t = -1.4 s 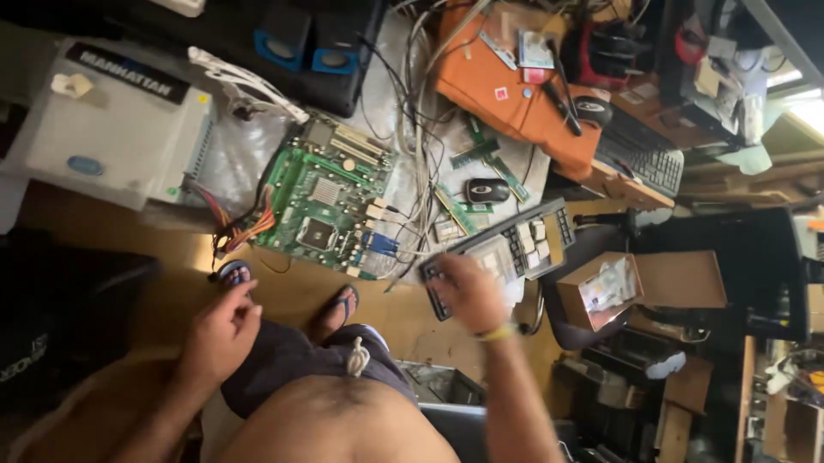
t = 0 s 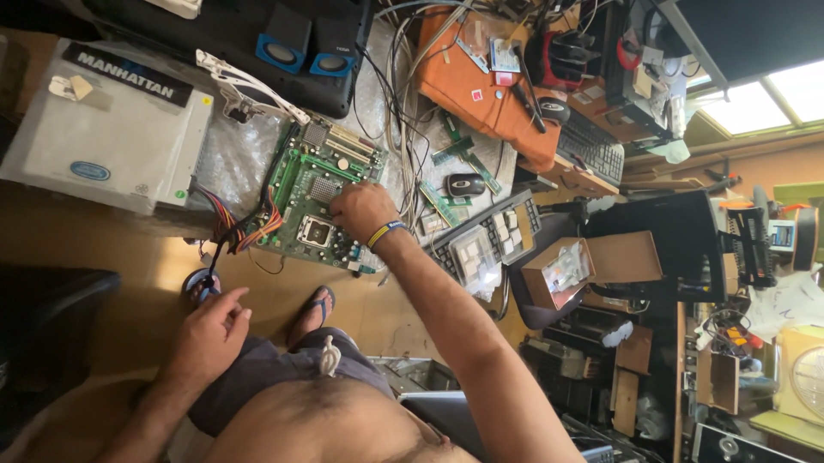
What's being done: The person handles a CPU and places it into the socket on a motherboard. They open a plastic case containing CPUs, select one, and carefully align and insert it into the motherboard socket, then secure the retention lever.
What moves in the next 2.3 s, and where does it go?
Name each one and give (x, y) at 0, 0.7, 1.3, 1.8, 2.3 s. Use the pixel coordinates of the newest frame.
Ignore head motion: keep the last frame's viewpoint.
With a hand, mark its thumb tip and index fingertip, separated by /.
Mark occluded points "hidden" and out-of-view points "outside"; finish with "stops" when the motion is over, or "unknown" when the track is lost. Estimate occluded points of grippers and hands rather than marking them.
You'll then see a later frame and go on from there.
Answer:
left hand: (246, 313)/(247, 291) (247, 307)/(248, 286) (280, 249)/(273, 266) stops
right hand: (331, 212)/(335, 218) (343, 197)/(342, 207) (312, 171)/(325, 164) (299, 157)/(315, 158) (299, 153)/(319, 151)

